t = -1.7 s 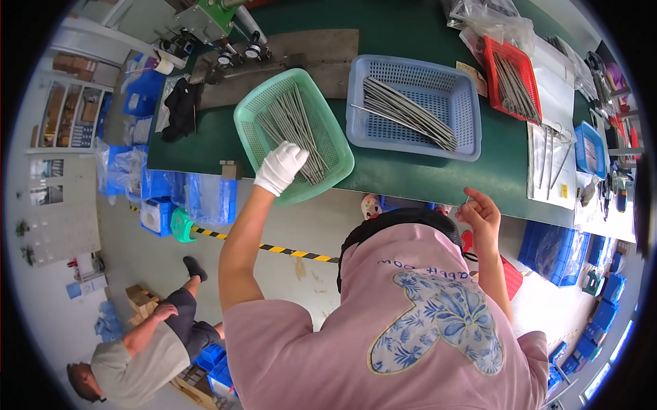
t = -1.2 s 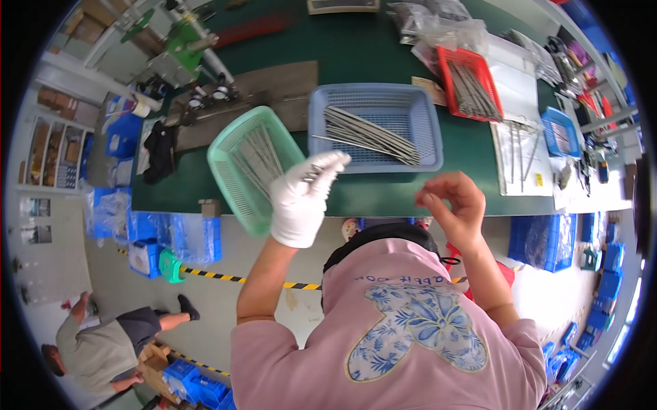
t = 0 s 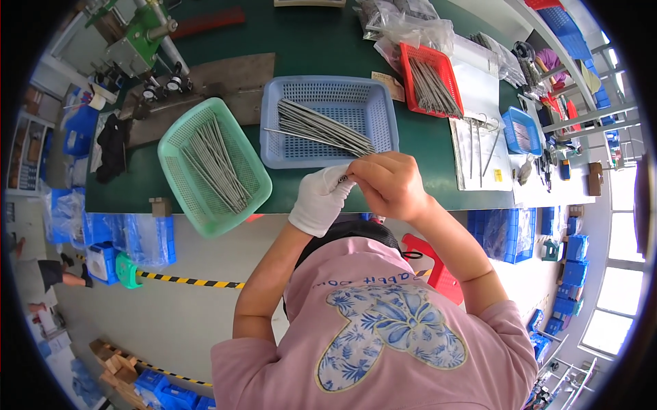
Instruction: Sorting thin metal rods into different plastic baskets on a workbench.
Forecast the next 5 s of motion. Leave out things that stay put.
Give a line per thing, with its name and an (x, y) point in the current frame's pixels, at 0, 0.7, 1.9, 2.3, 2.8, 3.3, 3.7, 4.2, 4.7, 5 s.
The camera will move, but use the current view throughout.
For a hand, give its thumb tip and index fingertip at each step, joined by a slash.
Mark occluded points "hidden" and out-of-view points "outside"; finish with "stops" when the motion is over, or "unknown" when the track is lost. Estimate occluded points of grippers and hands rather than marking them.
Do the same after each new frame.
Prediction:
bunch of thin metal rods: (342, 180) (344, 179) (346, 176) (349, 180) (349, 180) (346, 180) (344, 188) (331, 176) (280, 185) (279, 214)
small dark metal pin: hidden hidden hidden hidden hidden hidden hidden (363, 156) (378, 180) (359, 209)
left hand: (353, 180)/(355, 168) (356, 177)/(357, 168) (354, 177)/(358, 167) (359, 182)/(361, 171) (359, 179)/(357, 175) (355, 183)/(356, 173) (353, 188)/(357, 178) (323, 158)/(326, 156) (209, 173)/(209, 176) (207, 171)/(207, 189)
right hand: (360, 176)/(355, 172) (363, 175)/(361, 172) (361, 177)/(357, 171) (361, 181)/(360, 178) (359, 177)/(356, 171) (357, 183)/(355, 176) (360, 185)/(356, 180) (373, 162)/(372, 155) (393, 181)/(392, 174) (386, 210)/(390, 203)

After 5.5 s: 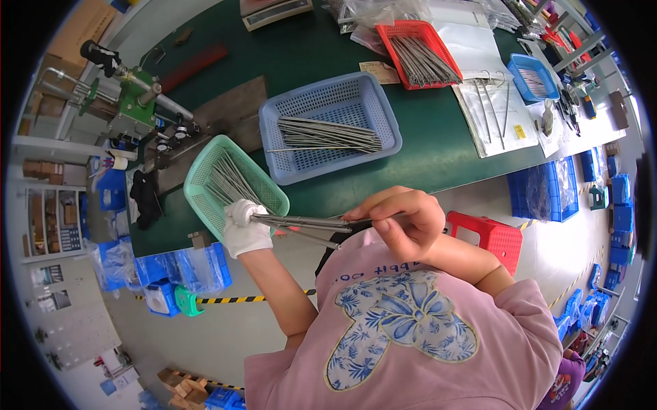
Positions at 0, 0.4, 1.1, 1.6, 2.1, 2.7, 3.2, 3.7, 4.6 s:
bunch of thin metal rods: (298, 224) (304, 166) (319, 148) (330, 144) hidden hidden hidden hidden hidden
small dark metal pin: (338, 216) (418, 180) (450, 189) (434, 192) (417, 198) (415, 200) (409, 199) hidden hidden
left hand: (224, 202)/(231, 220) (230, 188)/(238, 195) (255, 125)/(263, 135) (281, 134)/(292, 130) (250, 214)/(253, 206) (265, 220)/(264, 218) (267, 216)/(266, 215) (261, 218)/(260, 216) (250, 213)/(251, 208)
right hand: (376, 218)/(373, 213) (435, 182)/(433, 174) (459, 190)/(459, 186) (447, 188)/(445, 184) (427, 188)/(424, 184) (424, 192)/(423, 189) (418, 184)/(415, 183) (239, 375)/(231, 359) (210, 366)/(206, 355)

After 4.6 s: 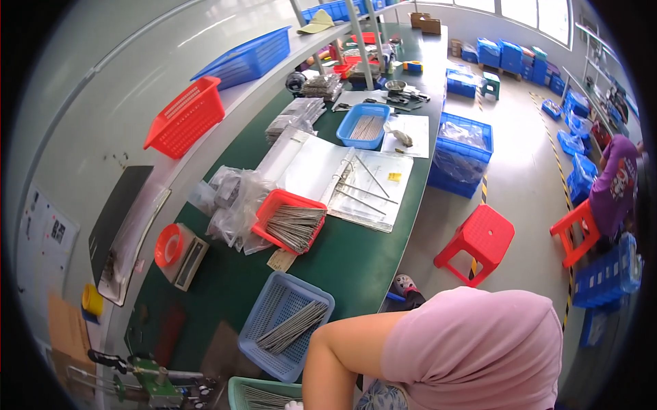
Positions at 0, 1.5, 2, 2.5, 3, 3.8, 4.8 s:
bunch of thin metal rods: hidden outside (314, 357) (321, 350) (312, 360) (306, 355) (314, 361)
small dark metal pin: hidden (367, 330) (332, 338) (311, 349) hidden hidden hidden
left hand: (300, 409)/(298, 406) outside (311, 351)/(310, 347) (323, 343)/(318, 339) (303, 359)/(304, 354) (270, 358)/(274, 353) (295, 365)/(298, 360)
right hand: outside (375, 324)/(370, 324) (336, 330)/(331, 328) (312, 340)/(308, 340) (457, 317)/(463, 319) (453, 352)/(457, 354) (460, 317)/(465, 312)

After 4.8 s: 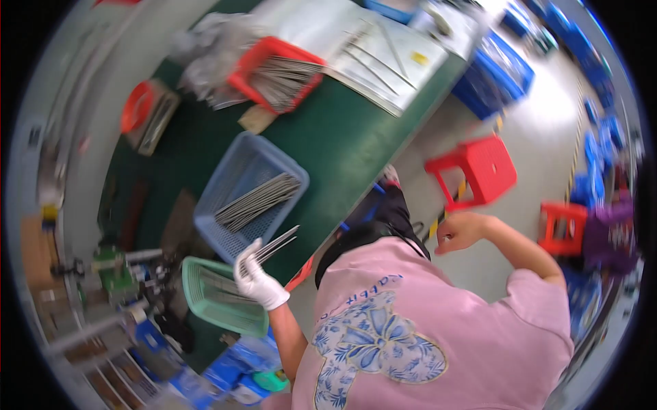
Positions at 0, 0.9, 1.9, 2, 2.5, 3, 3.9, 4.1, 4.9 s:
bunch of thin metal rods: (269, 250) (279, 239) (284, 237) stops
left hand: (248, 253)/(252, 246) (283, 231)/(276, 225) stops
right hand: (441, 251)/(447, 246) (265, 234)/(260, 236) (275, 238)/(265, 242) (276, 238)/(266, 243) (269, 231)/(264, 237) (271, 235)/(263, 241) (265, 237)/(258, 241) (270, 241)/(261, 245) (271, 244)/(262, 250)

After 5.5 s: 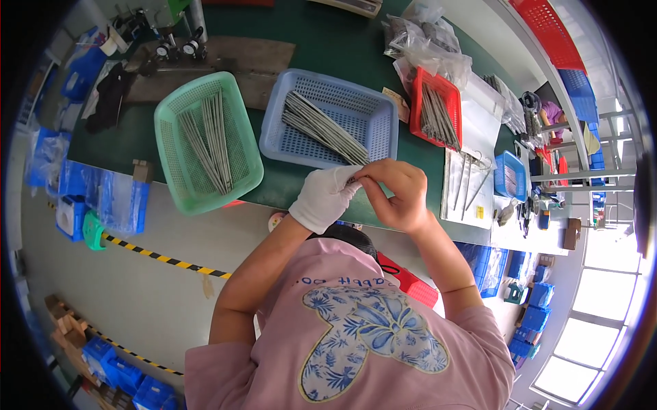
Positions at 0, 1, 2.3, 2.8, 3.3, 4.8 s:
bunch of thin metal rods: (351, 181) (353, 181) (337, 213) (326, 190) (329, 172) (332, 176)
left hand: (359, 184)/(364, 169) (358, 183)/(361, 171) (313, 183)/(313, 192) (343, 203)/(352, 180) (347, 176)/(353, 166) (352, 177)/(354, 169)
right hand: (367, 179)/(363, 174) (372, 181)/(368, 177) (319, 218)/(328, 197) (315, 197)/(311, 184) (372, 178)/(369, 171) (355, 175)/(353, 170)

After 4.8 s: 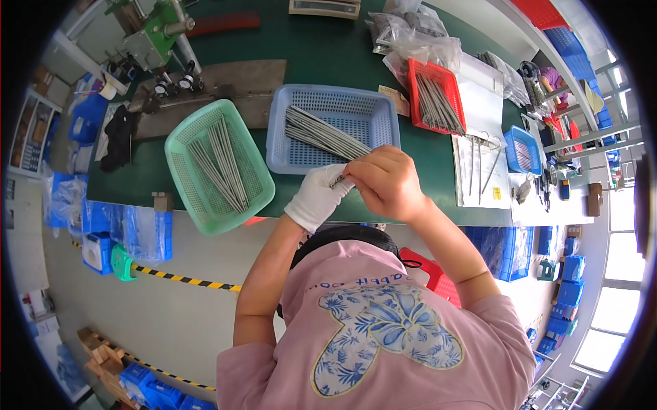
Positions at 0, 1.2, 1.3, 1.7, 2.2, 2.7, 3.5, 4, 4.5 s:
bunch of thin metal rods: (338, 181) (339, 180) (339, 182) (336, 187) (338, 174) (330, 136) hidden hidden hidden
bunch of thin metal rods: hidden hidden hidden hidden hidden hidden (210, 165) (216, 154) (331, 184)
small dark metal pin: hidden hidden hidden hidden (442, 179) (457, 202) (433, 206) (418, 209) (391, 202)
left hand: (357, 179)/(358, 172) (355, 177)/(357, 173) (355, 178)/(356, 175) (351, 185)/(356, 178) (356, 167)/(354, 174) (366, 171)/(354, 170) (225, 183)/(227, 179) (227, 154)/(230, 153) (347, 180)/(347, 177)
right hand: (356, 177)/(353, 173) (355, 174)/(349, 171) (356, 178)/(351, 175) (349, 188)/(344, 183) (467, 184)/(464, 175) (472, 207)/(470, 203) unknown

